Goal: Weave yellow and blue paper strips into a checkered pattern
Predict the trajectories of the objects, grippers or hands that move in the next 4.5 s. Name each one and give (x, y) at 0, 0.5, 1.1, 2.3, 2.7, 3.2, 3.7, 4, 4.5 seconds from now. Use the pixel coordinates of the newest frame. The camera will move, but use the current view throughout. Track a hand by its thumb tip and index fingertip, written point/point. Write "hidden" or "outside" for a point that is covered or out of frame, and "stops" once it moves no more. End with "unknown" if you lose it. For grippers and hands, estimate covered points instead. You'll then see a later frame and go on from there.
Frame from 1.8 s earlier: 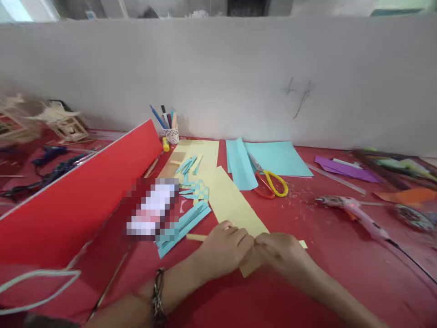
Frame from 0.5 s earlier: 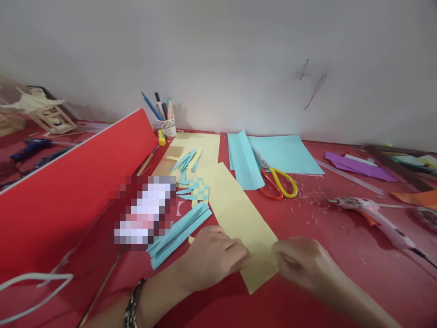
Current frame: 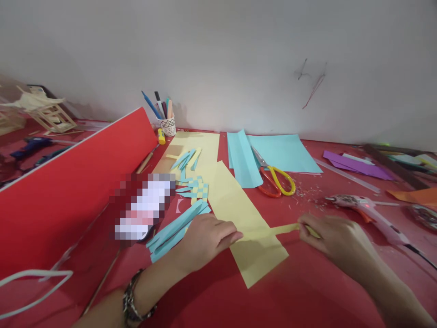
yellow paper strip: (263, 233) (268, 229) (249, 226) (259, 255) (265, 281) (269, 310) (242, 292) (244, 297) (246, 305)
left hand: (242, 233)/(228, 240) (241, 230)/(229, 237) (240, 229)/(226, 243) (224, 211)/(235, 203) (250, 229)/(243, 243) (265, 262)/(254, 276) (254, 237)/(240, 257) (258, 238)/(248, 268) (258, 240)/(242, 265)
right hand: (305, 226)/(310, 237) (338, 214)/(342, 228) (313, 232)/(300, 221) (261, 251)/(267, 281) (255, 261)/(260, 271) (256, 245)/(262, 259) (252, 243)/(263, 267) (253, 244)/(260, 270) (251, 247)/(261, 276)

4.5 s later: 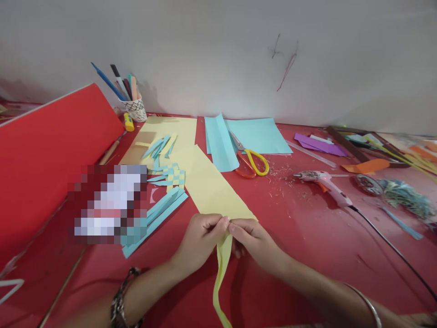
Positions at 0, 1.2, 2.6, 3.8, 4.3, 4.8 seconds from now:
yellow paper strip: (220, 276) (219, 274) (229, 266) (227, 261) (225, 257) (223, 252)
left hand: (232, 217)/(217, 242) (227, 216)/(218, 237) (235, 220)/(232, 247) (232, 221)/(218, 244) (234, 220)/(234, 246) (221, 207)/(224, 226)
right hand: (224, 224)/(235, 249) (226, 227)/(233, 252) (239, 213)/(246, 239) (229, 222)/(240, 238) (238, 211)/(249, 235) (235, 215)/(249, 241)

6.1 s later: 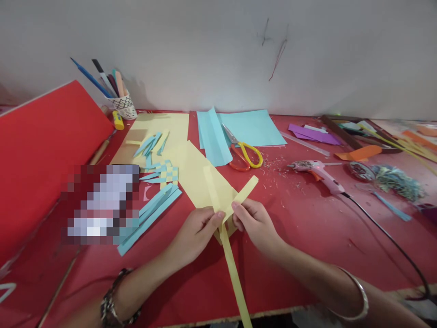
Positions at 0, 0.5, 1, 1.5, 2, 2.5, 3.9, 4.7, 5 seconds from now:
yellow paper strip: (225, 241) (224, 243) (225, 245) (223, 247) (222, 245) (219, 244) (222, 223) (221, 214) (218, 208)
yellow paper strip: (238, 200) (234, 199) (240, 197) (227, 200) (230, 202) (232, 204) (235, 202) (235, 201) (227, 203)
left hand: (225, 211)/(224, 231) (226, 212)/(228, 234) (227, 215)/(229, 233) (225, 211)/(226, 235) (222, 209)/(216, 234) (228, 213)/(224, 240) (228, 214)/(229, 239) (227, 216)/(222, 242) (224, 214)/(213, 237)
right hand: (232, 203)/(241, 223) (221, 212)/(228, 231) (231, 201)/(239, 224) (223, 211)/(233, 227) (225, 213)/(237, 231) (223, 210)/(231, 226) (231, 204)/(239, 224) (228, 209)/(236, 229) (224, 216)/(237, 233)

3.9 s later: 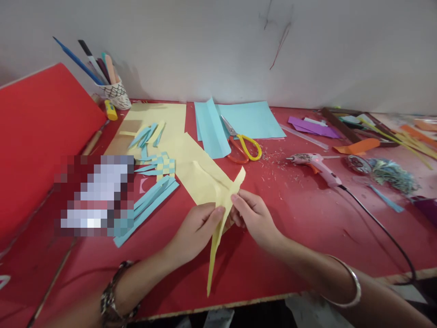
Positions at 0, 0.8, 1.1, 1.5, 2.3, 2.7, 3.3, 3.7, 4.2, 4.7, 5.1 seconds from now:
yellow paper strip: (220, 214) (219, 206) (216, 200) (214, 196) (217, 194) (220, 191) (218, 188) (217, 186) (209, 181) (220, 183) (207, 173)
yellow paper strip: (233, 193) (234, 193) (225, 195) (231, 192) (230, 191) (239, 187) (236, 185) (245, 183) (247, 183) (254, 185) (242, 183)
left hand: (226, 206)/(226, 230) (225, 207)/(220, 233) (222, 205)/(211, 228) (222, 205)/(218, 230) (220, 205)/(215, 231) (224, 206)/(222, 233) (221, 205)/(221, 235) (224, 206)/(221, 234) (215, 200)/(210, 229) (220, 206)/(220, 237) (207, 190)/(211, 220)
right hand: (229, 196)/(237, 215) (226, 201)/(234, 221) (222, 208)/(234, 224) (226, 200)/(234, 222) (224, 205)/(235, 226) (231, 197)/(238, 220) (224, 204)/(232, 226) (232, 193)/(240, 218) (224, 204)/(234, 227) (219, 207)/(231, 227) (226, 204)/(235, 225)

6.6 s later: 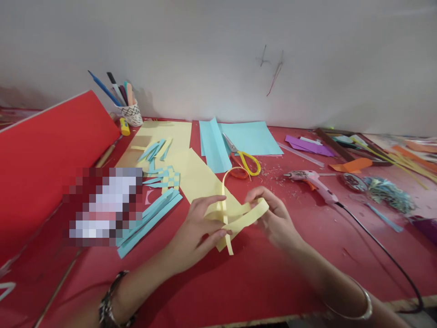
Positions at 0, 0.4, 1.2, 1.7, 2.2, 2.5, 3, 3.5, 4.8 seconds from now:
yellow paper strip: (249, 218) (244, 211) (221, 222) (218, 213) (218, 213) (218, 223) (219, 223) (220, 221) (217, 217)
left hand: (223, 228)/(231, 234) (222, 222)/(220, 245) (216, 219)/(208, 237) (203, 206)/(208, 203) (169, 184)/(164, 169) (216, 222)/(217, 202) (221, 223)/(223, 227) (218, 217)/(216, 221) (210, 208)/(205, 221)
right hand: (250, 203)/(250, 207) (265, 206)/(269, 209) (227, 225)/(233, 236) (229, 221)/(236, 235) (230, 220)/(237, 235) (225, 226)/(234, 239) (222, 227)/(232, 239) (223, 227)/(228, 231) (226, 225)/(229, 239)

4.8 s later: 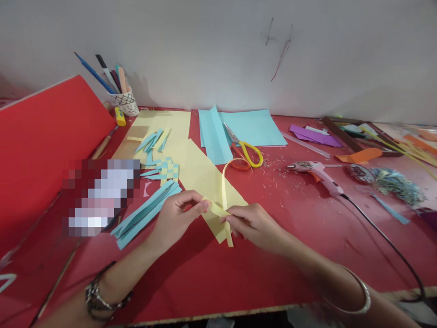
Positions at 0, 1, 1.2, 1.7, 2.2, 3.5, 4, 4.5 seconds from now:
yellow paper strip: (217, 210) (217, 205) (216, 204) (211, 191) (212, 183) (223, 216) (195, 197) (191, 174)
yellow paper strip: (223, 187) (223, 187) (223, 187) (223, 187) (223, 187) (223, 187) (225, 191) (268, 163)
left hand: (209, 201)/(204, 214) (203, 198)/(205, 213) (201, 195)/(199, 214) (183, 181)/(175, 204) (176, 176)/(175, 198) (214, 222)/(200, 244) (188, 205)/(182, 229) (226, 180)/(238, 176)
right hand: (226, 218)/(230, 231) (228, 214)/(228, 230) (229, 215)/(227, 228) (236, 203)/(233, 215) (250, 184)/(243, 198) (236, 203)/(240, 215) (227, 183)/(218, 187) (247, 151)/(252, 158)

